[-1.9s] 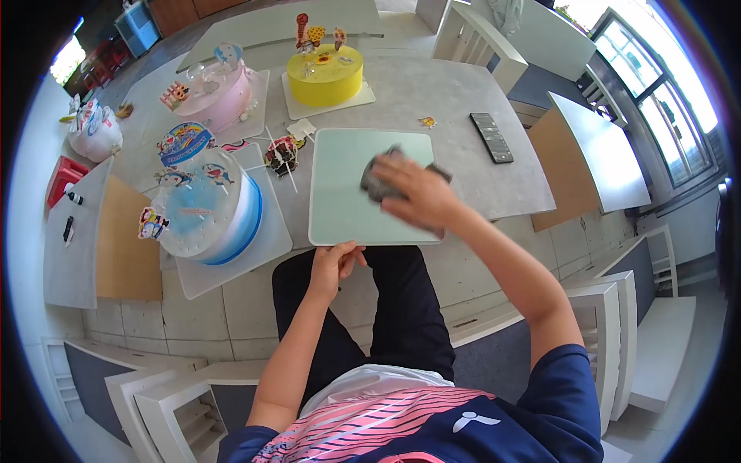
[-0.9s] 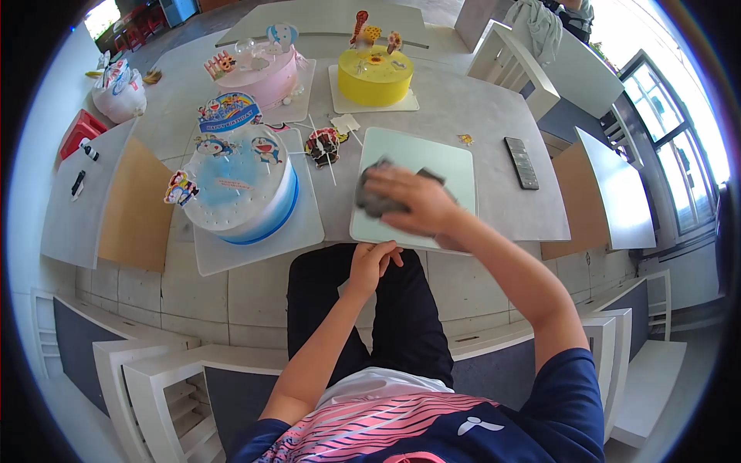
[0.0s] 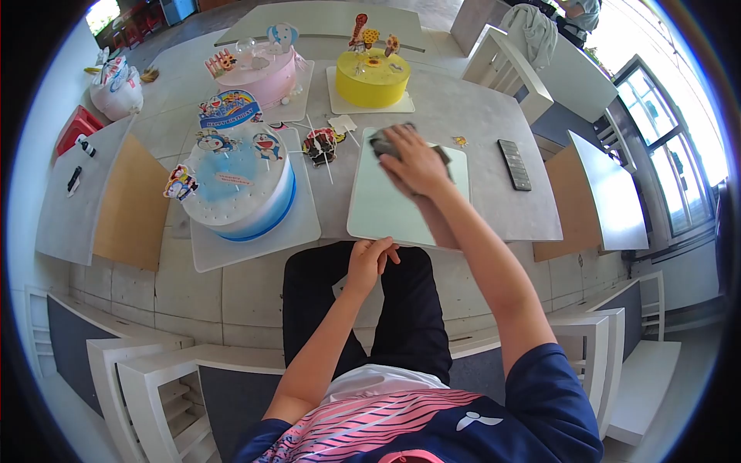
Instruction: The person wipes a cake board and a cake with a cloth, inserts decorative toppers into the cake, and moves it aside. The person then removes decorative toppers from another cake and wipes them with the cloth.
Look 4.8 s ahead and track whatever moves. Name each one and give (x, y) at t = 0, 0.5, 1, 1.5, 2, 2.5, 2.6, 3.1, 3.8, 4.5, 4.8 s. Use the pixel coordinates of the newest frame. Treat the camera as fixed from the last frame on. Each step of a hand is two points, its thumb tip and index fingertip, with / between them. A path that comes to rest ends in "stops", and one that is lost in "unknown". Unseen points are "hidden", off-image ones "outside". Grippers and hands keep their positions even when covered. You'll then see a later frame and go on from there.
pink cake with white trim on square board: (408, 189) (413, 194) (435, 198) (467, 214) (434, 188) (428, 206) stops
grey cloth: (401, 146) (439, 159) (426, 245) (485, 306) (481, 295) (413, 198) (399, 186) (437, 168) (438, 161) (441, 183) (456, 238)
left hand: (387, 237)/(396, 248) (389, 238)/(397, 252) (396, 247)/(349, 206) (393, 199)/(398, 181) (354, 195)/(359, 199) (371, 227)/(363, 248) (367, 229)/(355, 246) (379, 255)/(360, 208) (388, 262)/(361, 206) (387, 262)/(361, 205) (382, 267)/(360, 207)
right hand: (385, 159)/(391, 131) (434, 175)/(439, 148) (416, 266)/(412, 243) (491, 297)/(487, 294) (488, 283)/(483, 282) (400, 224)/(393, 195) (388, 209)/(381, 180) (423, 182)/(430, 153) (424, 169)/(428, 147) (429, 196)/(433, 170) (456, 243)/(458, 222)

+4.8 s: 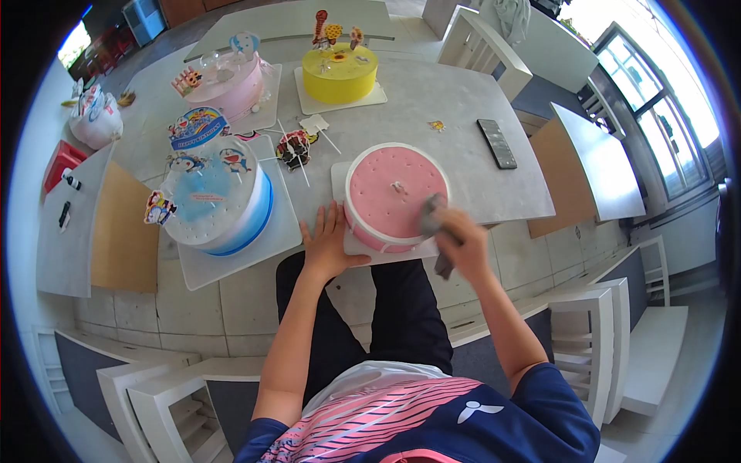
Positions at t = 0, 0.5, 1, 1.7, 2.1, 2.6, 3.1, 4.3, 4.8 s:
grey cloth: (438, 228) (454, 180) (449, 168) (461, 237) (414, 274) (356, 270) (335, 169) (347, 147) (337, 169)
left hand: (367, 264)/(339, 206) (360, 272)/(341, 211) (358, 271)/(343, 214) (371, 264)/(343, 207) (385, 243)/(351, 194) (354, 252)/(341, 239) (355, 175)/(342, 154) (352, 161)/(349, 147) (345, 179)/(345, 171)
right hand: (438, 233)/(437, 212) (426, 188)/(419, 173) (421, 172)/(413, 158) (441, 243)/(443, 229) (408, 280)/(406, 270) (407, 265)/(400, 253) (477, 137)/(490, 122) (425, 161)/(427, 138) (426, 164)/(426, 139)

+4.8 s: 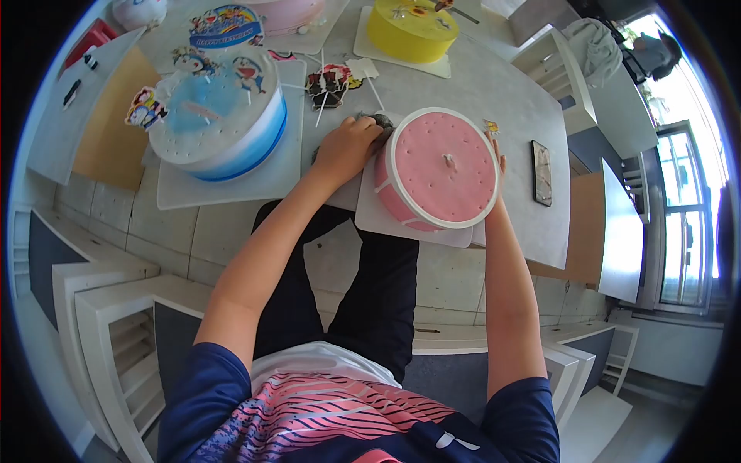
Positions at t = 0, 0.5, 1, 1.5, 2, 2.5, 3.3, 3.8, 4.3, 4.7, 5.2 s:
grey cloth: (373, 130) (354, 210) (286, 324) (297, 434) (396, 378) (502, 299) (431, 397) hidden hidden hidden hidden
dark two-figure cake topper: (362, 68) (362, 68) (362, 68) (362, 68) (362, 68) (362, 68) (362, 68) (362, 68) (367, 70) (413, 35) (521, 121)
left hand: (375, 142)/(378, 134) (367, 224)/(371, 216) (300, 317)/(296, 302) (311, 382)/(302, 366) (300, 360)/(301, 335) (315, 257)/(322, 236) (358, 174)/(367, 143) (333, 173)/(340, 144) (335, 175)/(340, 142) (335, 173)/(341, 142) (352, 155)/(358, 124)

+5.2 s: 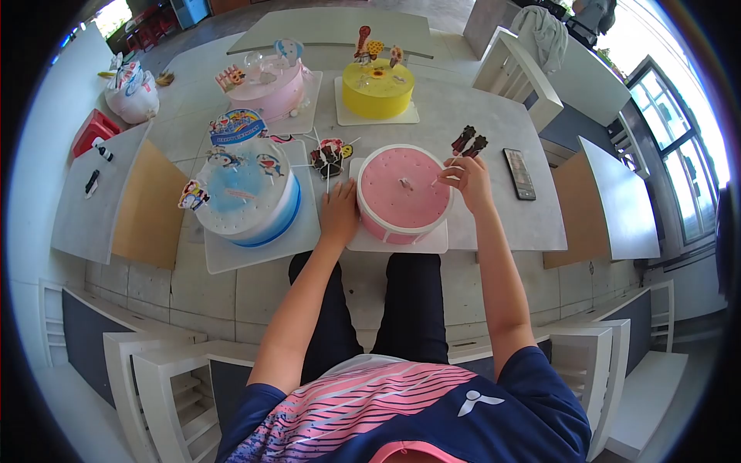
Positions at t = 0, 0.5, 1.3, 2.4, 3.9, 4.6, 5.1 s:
dark two-figure cake topper: (469, 142) (469, 138) (446, 165) stops
dark two-figure cake topper: (326, 161) (326, 161) (326, 161) (336, 163) (394, 122) (402, 133) (381, 114)
left hand: (356, 206)/(354, 182) (354, 205)/(355, 184) (347, 203)/(350, 185) (329, 136)/(332, 136) (380, 130)/(385, 131) (394, 142)/(399, 140) (373, 122)/(377, 119)
right hand: (461, 151)/(455, 154) (462, 146)/(455, 148) (466, 185)/(459, 178) (454, 188)/(450, 187) stops

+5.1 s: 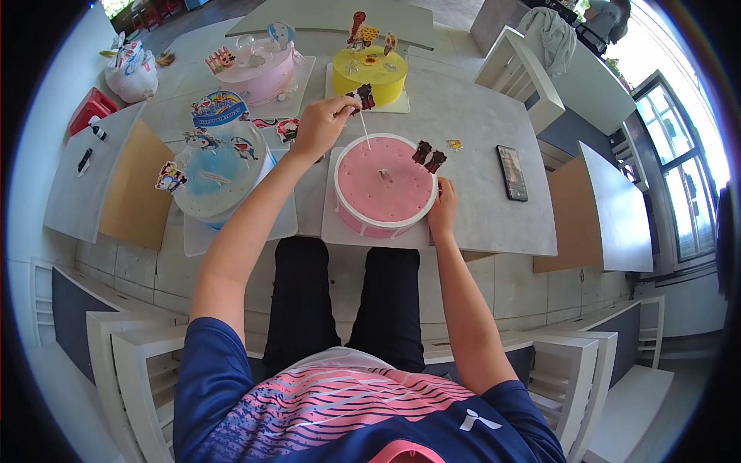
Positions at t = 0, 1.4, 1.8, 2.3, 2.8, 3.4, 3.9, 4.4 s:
dark two-figure cake topper: (360, 100) (372, 144) (368, 112) (370, 109) (370, 113) (372, 136) stops
left hand: (351, 107)/(356, 104) (360, 150)/(366, 145) (361, 124)/(368, 120) (362, 117)/(370, 111) (361, 119)/(370, 112) (366, 142)/(373, 134) (333, 172)/(329, 152) (328, 184)/(334, 168)
right hand: (435, 182)/(433, 182) (435, 182)/(433, 180) (433, 184)/(433, 180) (433, 185)/(434, 179) (436, 183)/(433, 181) (434, 183)/(433, 181) (437, 182)/(435, 180) (315, 168)/(316, 165)

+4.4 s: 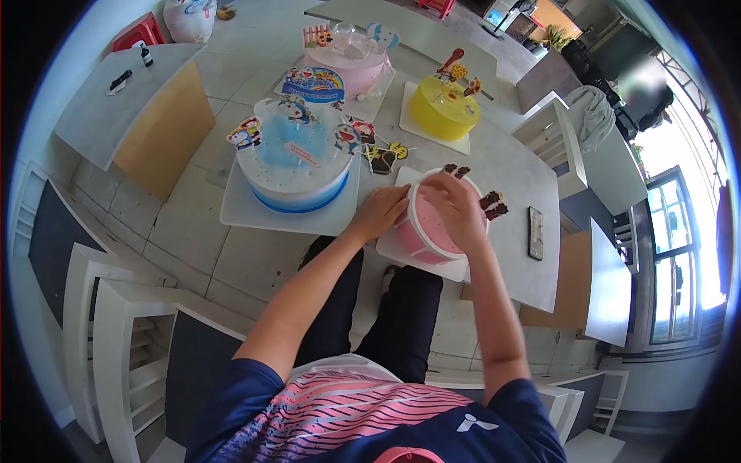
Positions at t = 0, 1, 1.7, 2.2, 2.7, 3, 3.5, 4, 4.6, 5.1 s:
gold dollar-sign cake topper: (372, 153) (394, 131) (444, 111) (448, 97) (536, 160) (500, 168) (471, 168) (434, 191) stops
black money-bag cake topper: (382, 162) (396, 147) (436, 132) (409, 159) stops
left hand: (404, 201)/(410, 187) (408, 202)/(410, 191) (409, 202)/(410, 199) (407, 203)/(409, 199) (408, 203)/(411, 195) (409, 202)/(411, 193) (408, 202)/(411, 194) (408, 204)/(409, 189) (363, 398)/(367, 394) (367, 391)/(368, 393)
right hand: (430, 190)/(426, 187) (392, 138)/(396, 129) (434, 125)/(442, 109) (443, 107)/(449, 101) (520, 164)/(523, 160) (488, 177)/(493, 166) (462, 177)/(469, 166) (435, 203)/(437, 181) (414, 421)/(409, 421) (422, 410)/(417, 410)

